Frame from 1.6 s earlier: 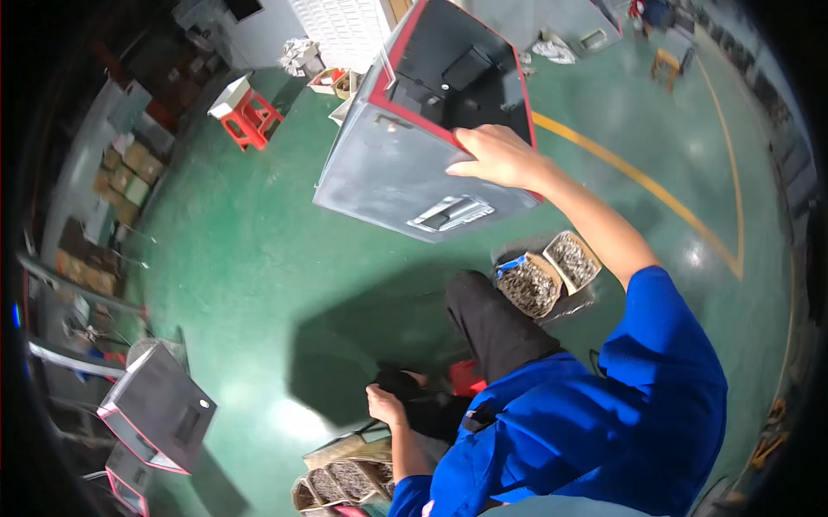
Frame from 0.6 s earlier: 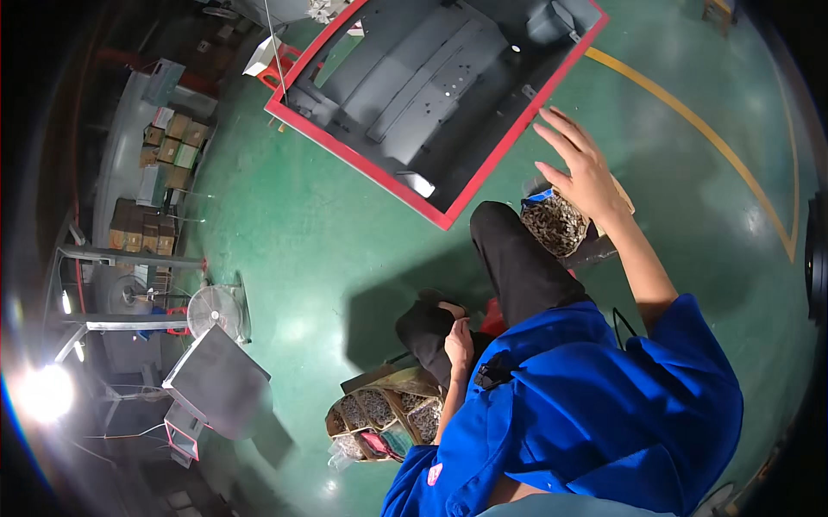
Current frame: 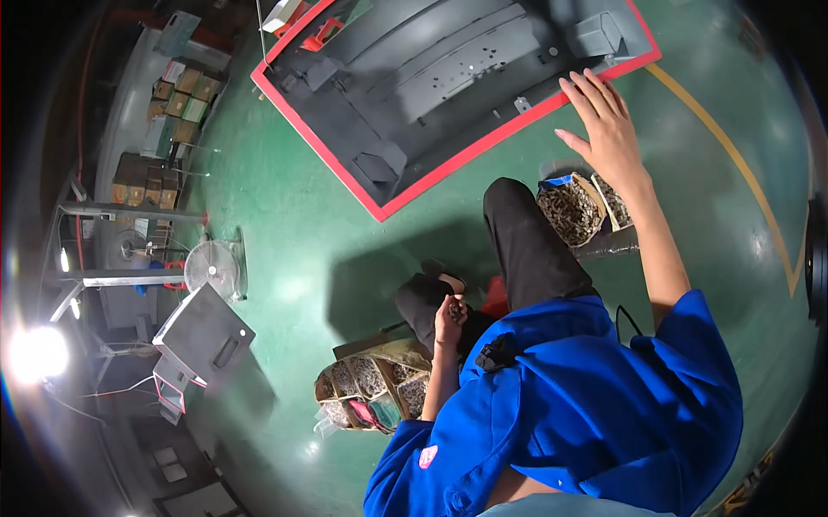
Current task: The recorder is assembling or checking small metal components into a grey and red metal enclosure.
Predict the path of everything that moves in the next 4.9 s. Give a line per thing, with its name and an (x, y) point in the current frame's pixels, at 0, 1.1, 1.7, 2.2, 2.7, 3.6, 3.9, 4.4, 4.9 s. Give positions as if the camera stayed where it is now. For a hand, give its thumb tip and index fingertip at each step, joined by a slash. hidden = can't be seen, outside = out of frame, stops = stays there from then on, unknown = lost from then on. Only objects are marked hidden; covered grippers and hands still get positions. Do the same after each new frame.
grey metal enclosure with red rim: (446, 84) (362, 82) (353, 132) stops
handful of small grey cylindrical parts: (457, 311) (461, 305) (536, 244) (527, 259) (495, 242) hidden hidden (474, 236) (440, 253)
left hand: (446, 295)/(459, 298) (463, 283)/(472, 277) (513, 212)/(554, 191) (488, 225)/(528, 204) (467, 229)/(475, 222) (445, 231)/(448, 217) (452, 231)/(457, 216) (455, 230)/(455, 203) (426, 248)/(420, 221)
right hand: (566, 125)/(567, 79) (461, 192)/(453, 147) (577, 166)/(544, 135) (543, 257)/(541, 242) (505, 240)/(510, 235) (470, 227)/(467, 221) (462, 222)/(461, 214) (429, 16)/(429, 7) (373, 43)/(380, 40)

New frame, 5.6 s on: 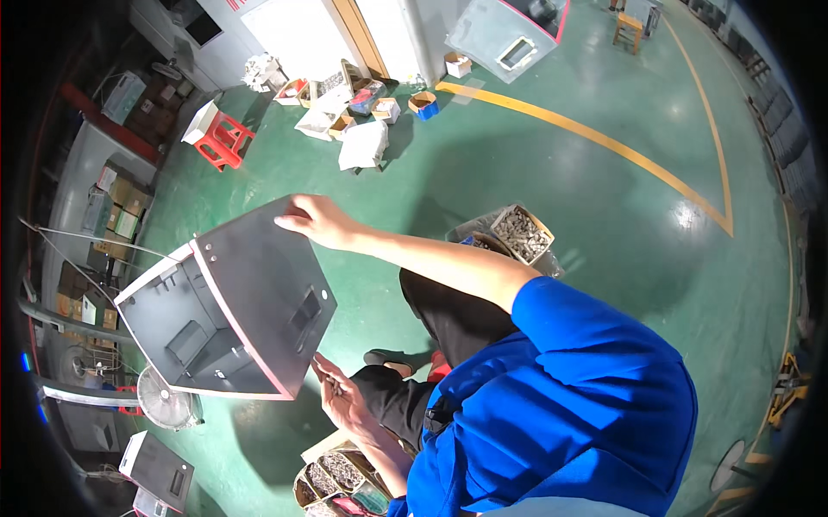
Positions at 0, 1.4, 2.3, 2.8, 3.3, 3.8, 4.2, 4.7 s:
grey metal enclosure with red rim: (226, 304) (240, 333) stops
handful of small grey cylindrical parts: (336, 386) (420, 358) hidden hidden (434, 350) stops
left hand: (322, 378)/(314, 358) (426, 345)/(429, 338) (442, 356)/(442, 352) (421, 349)/(430, 345) (424, 340)/(433, 339) stops
right hand: (281, 221)/(299, 224) (418, 344)/(421, 338) (428, 361)/(431, 350) (429, 360)/(425, 357) (426, 333)/(424, 333) (423, 334)/(424, 330) (427, 335)/(429, 329) (431, 337)/(431, 333)

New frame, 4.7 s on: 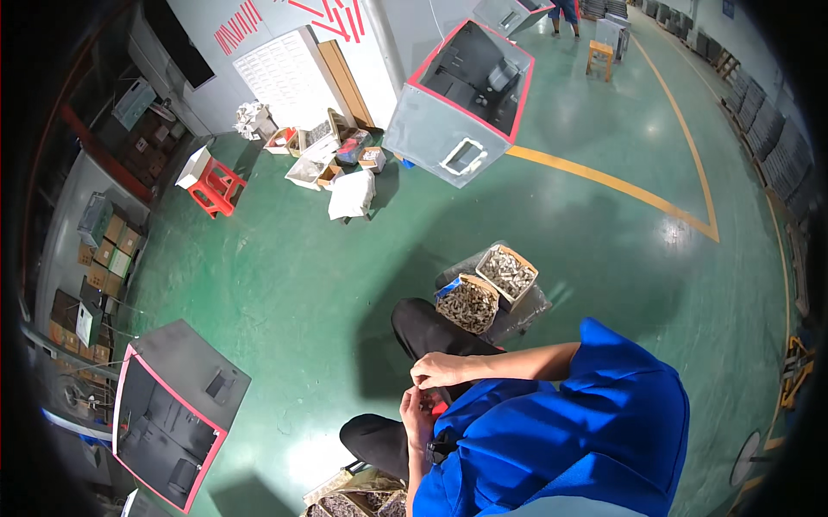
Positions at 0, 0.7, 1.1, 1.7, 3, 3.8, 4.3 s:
grey metal enclosure with red rim: (462, 101) (462, 101) (462, 101) (462, 101) (462, 101) (370, 176) (371, 187)
handful of small grey cylindrical parts: (426, 403) (418, 421) (412, 427) (414, 423) (422, 399) (410, 408) (411, 407)
left hand: (412, 387)/(421, 389) (409, 408)/(414, 402) (401, 418)/(405, 411) (403, 415)/(408, 408) (409, 391)/(414, 386) (399, 399)/(401, 393) (396, 396)/(401, 391)
right hand: (423, 387)/(422, 383) (365, 246)/(368, 251) (348, 128)/(346, 134) (350, 135)/(345, 138) (307, 134)/(309, 130) (285, 169)/(284, 167) (281, 193)/(280, 186)

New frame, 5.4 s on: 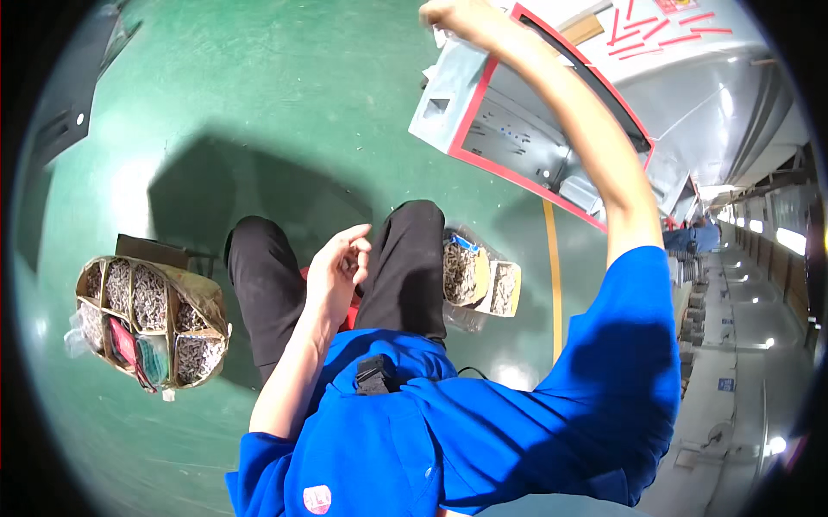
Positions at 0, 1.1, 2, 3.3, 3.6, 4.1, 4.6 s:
grey metal enclosure with red rim: (530, 114) (530, 114) (422, 93) (426, 86) stops
handful of small grey cylindrical parts: (349, 264) (309, 238) (282, 264) (297, 283) hidden hidden hidden
left hand: (335, 236)/(356, 228) (289, 205)/(317, 187) (269, 242)/(285, 231) (290, 257)/(300, 246) (354, 288)/(364, 282) (377, 311)/(386, 308) (353, 295)/(365, 295)
right hand: (410, 23)/(416, 24) (311, 172)/(306, 164) (369, 3)/(363, 3) (442, 75)/(451, 44) (377, 286)/(381, 272) (379, 320)/(374, 313) (372, 300)/(371, 293)

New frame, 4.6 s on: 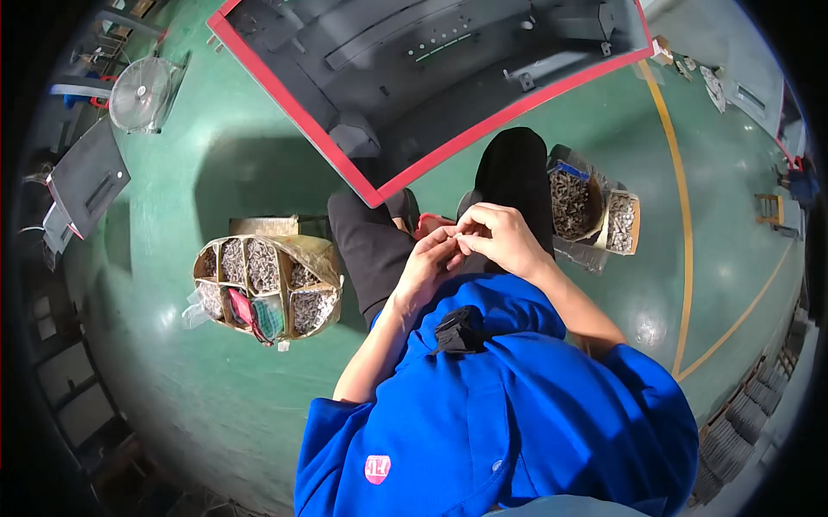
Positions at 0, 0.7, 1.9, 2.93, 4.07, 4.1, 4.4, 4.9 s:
grey metal enclosure with red rim: (420, 71) (420, 71) (420, 71) outside hidden hidden hidden hidden
left hand: (451, 233)/(464, 233) (438, 223)/(453, 239) (405, 216)/(419, 249) (400, 230)/(413, 238) (405, 234)/(410, 241) (404, 233)/(409, 241) (397, 228)/(402, 244) (401, 237)/(407, 244)
right hand: (466, 238)/(465, 231) (444, 252)/(451, 244) (424, 254)/(426, 243) (376, 145)/(357, 97) (353, 244)/(352, 231) (353, 246)/(351, 233) (355, 248)/(352, 237) (358, 233)/(356, 221)

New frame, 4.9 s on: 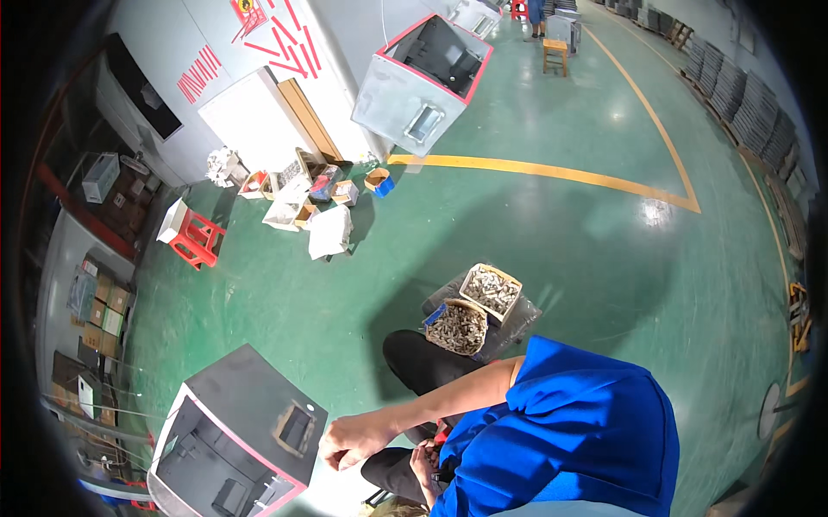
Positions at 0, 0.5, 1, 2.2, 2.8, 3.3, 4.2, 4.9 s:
grey metal enclosure with red rim: (237, 437) (237, 437) (237, 437) (195, 465) (201, 475) (200, 477) (205, 496) (205, 496)
handful of small grey cylindrical parts: (432, 458) (432, 452) (421, 449) (318, 479) (297, 487) (324, 504) outside hidden
left hand: (420, 446)/(429, 445) (419, 442)/(429, 441) (409, 442)/(413, 436) (297, 475)/(297, 467) (278, 484)/(277, 477) (304, 503)/(303, 496) outside/(282, 512) outside/(257, 516)
right hand: (345, 469)/(341, 466) (301, 384)/(301, 379) (204, 399)/(206, 395) (185, 422)/(192, 418) (179, 423)/(182, 418) (170, 423)/(172, 419) outside/(284, 515) (195, 465)/(194, 462)

